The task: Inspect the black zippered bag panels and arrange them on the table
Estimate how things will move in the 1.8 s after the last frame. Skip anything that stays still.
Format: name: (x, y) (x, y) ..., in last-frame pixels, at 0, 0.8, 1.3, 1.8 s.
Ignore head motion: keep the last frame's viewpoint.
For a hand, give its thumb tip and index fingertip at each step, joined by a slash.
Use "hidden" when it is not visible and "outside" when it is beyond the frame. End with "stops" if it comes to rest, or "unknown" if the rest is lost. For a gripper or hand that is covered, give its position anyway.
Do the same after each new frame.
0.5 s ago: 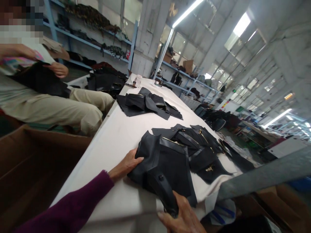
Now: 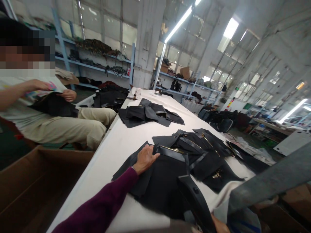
black handheld tool: hidden (169, 159) (179, 151) (180, 153)
stack of black zippered bag panels: (160, 180) (153, 180) (160, 179) (161, 179)
left hand: (157, 155)/(154, 151) (156, 152)/(160, 147) (155, 152)/(160, 147) (153, 153)/(157, 147)

